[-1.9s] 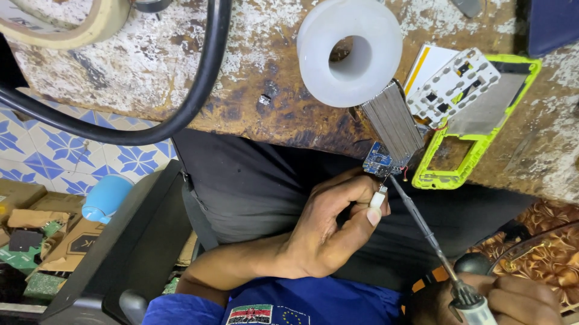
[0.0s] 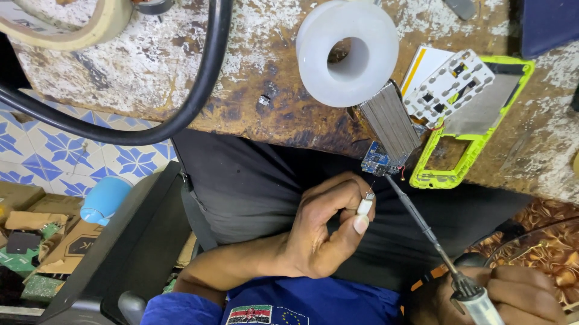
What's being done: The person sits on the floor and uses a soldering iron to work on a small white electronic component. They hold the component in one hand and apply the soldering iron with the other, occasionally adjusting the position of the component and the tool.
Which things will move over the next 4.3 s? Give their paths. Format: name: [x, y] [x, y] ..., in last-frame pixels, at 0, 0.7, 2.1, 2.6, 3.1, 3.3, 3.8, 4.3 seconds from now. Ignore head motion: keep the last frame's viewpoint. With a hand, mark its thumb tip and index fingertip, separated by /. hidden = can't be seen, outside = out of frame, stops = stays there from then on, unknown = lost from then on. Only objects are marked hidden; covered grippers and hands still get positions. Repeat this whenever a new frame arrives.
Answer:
soldering iron: [449, 265] [445, 266] [449, 266] [462, 270] [493, 277] [560, 282] outside outside
small white connector: [365, 206] [363, 206] [364, 205] [376, 207] [383, 212] [391, 218] [381, 239] [386, 241]
left hand: [362, 214]/[338, 228] [362, 214]/[342, 228] [364, 214]/[342, 228] [374, 215]/[350, 228] [384, 221]/[359, 233] [390, 230]/[363, 240] [384, 257]/[365, 257] [390, 260]/[375, 258]
right hand: [514, 293]/[556, 309] [476, 290]/[479, 311] [474, 298]/[476, 310] [529, 295]/[559, 290] [534, 318]/[514, 321] outside outside unknown

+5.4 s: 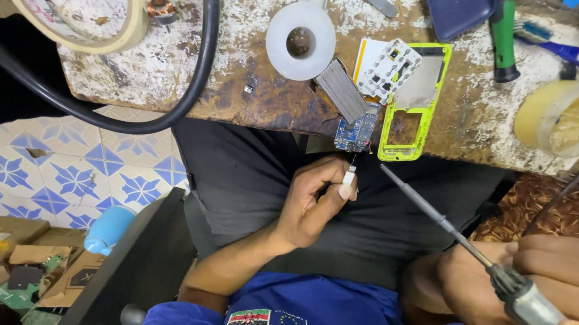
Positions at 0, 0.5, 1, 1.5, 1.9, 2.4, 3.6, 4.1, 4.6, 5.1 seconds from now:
soldering iron: [475, 253] [452, 244] [438, 236] [435, 234] [435, 234] [433, 234] [432, 234] [450, 247] [490, 249] [429, 237]
left hand: [349, 184]/[344, 202] [344, 180]/[328, 197] [344, 182]/[330, 198] [344, 180]/[331, 197] [344, 181]/[334, 197] [343, 180]/[333, 196] [342, 180]/[327, 196] stops
right hand: outside/[510, 286] [534, 300]/[518, 285] [499, 288]/[484, 283] [492, 285]/[488, 280] [504, 294]/[491, 283] [494, 294]/[488, 283] [498, 292]/[487, 284] [529, 273]/[524, 261] [505, 257]/[520, 261] [466, 288]/[470, 274]

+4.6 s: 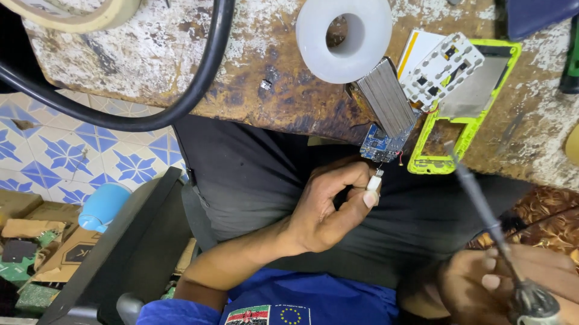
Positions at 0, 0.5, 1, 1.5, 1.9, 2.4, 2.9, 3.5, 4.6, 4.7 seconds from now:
soldering iron: [507, 258] [456, 252] [454, 249] [451, 248] [445, 248] [444, 254] [451, 257] [453, 254] [447, 252] [447, 251]
right hand: [523, 268]/[538, 273] [499, 316]/[496, 295] [481, 301]/[489, 294] [485, 295]/[481, 291] [471, 288]/[468, 294] [459, 292]/[463, 300] [498, 300]/[474, 302] [491, 312]/[482, 297] [468, 318]/[471, 296] [461, 310]/[471, 297]

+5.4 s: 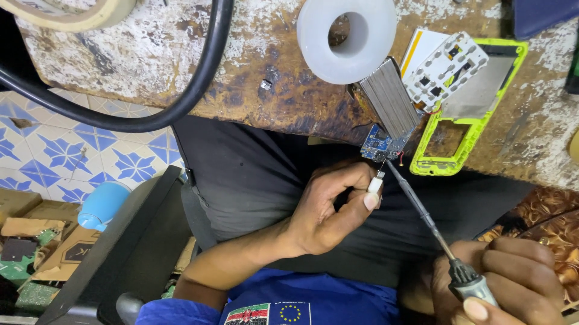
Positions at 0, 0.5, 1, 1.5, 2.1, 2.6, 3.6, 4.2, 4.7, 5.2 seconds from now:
soldering iron: [447, 250] [440, 250] [448, 254] [454, 256] [463, 254] [468, 254] stops
small white connector: [375, 184] [376, 184] [375, 184] [375, 185] [376, 186] [378, 181] hidden [370, 169] [376, 178] [383, 175]
left hand: [376, 195]/[355, 208] [376, 195]/[356, 208] [376, 196]/[361, 209] [375, 196]/[360, 209] [375, 198]/[354, 209] [376, 195]/[362, 202] [350, 169]/[334, 148] [378, 178]/[382, 168] [386, 189]/[391, 179] [391, 186]/[398, 181]
right hand: [458, 306]/[467, 294] [441, 306]/[453, 295] [462, 315]/[469, 295] [479, 319]/[477, 298] [524, 304]/[493, 296] [526, 313]/[494, 291] [528, 317]/[500, 295] [511, 315]/[500, 297] [510, 308]/[504, 293] [492, 318]/[513, 291]

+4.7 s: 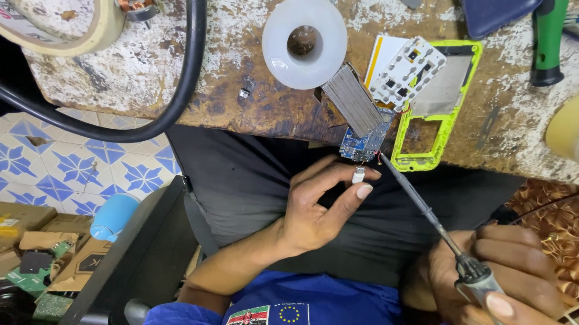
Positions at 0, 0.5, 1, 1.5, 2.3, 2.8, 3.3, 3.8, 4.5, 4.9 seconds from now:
soldering iron: [453, 247] [455, 248] [453, 246] [453, 245] [453, 246] [453, 245] [443, 222] [419, 167] stops
left hand: [367, 186]/[373, 177] [371, 183]/[379, 178] [370, 182]/[366, 190] [368, 182]/[358, 194] [366, 177]/[356, 194] [370, 177]/[365, 192] [369, 178]/[368, 193] [371, 178]/[367, 194] [370, 176]/[355, 195] [371, 176]/[355, 195]
right hand: [490, 297]/[489, 284] [473, 308]/[498, 282] [465, 303]/[493, 282] [481, 296]/[484, 277] [473, 310]/[486, 285] [489, 288]/[469, 282] [436, 245]/[458, 267] [391, 184]/[405, 201] [380, 164]/[402, 190] [382, 161]/[403, 188]

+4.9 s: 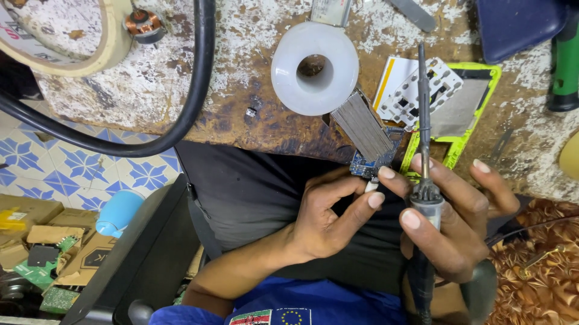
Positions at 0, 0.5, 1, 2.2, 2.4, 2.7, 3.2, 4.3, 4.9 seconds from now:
soldering iron: [426, 185] [427, 189] [462, 187] [471, 249] [487, 231] [501, 214] [475, 185] [524, 233] outside
small white connector: [372, 186] [373, 186] hidden [367, 201] [371, 200] [374, 204] [376, 195] [380, 192] [376, 189]
laminated metal transformer block: [362, 126] [362, 126] [362, 126] [378, 188] [400, 177] [403, 170] [392, 165] [384, 170] [384, 170]
left hand: [378, 194]/[361, 211] [377, 196]/[367, 211] [372, 204]/[363, 216] [373, 217]/[371, 224] [376, 215]/[373, 226] [380, 217]/[375, 231] [381, 209]/[379, 223] [386, 205]/[383, 220] [383, 198]/[379, 213]
right hand: [389, 175]/[410, 208] [386, 173]/[412, 212] [362, 212]/[425, 206] [387, 250]/[439, 255] [403, 240]/[446, 229] [416, 212]/[469, 234] [393, 198]/[443, 225] [430, 250]/[492, 269] outside/[523, 312]

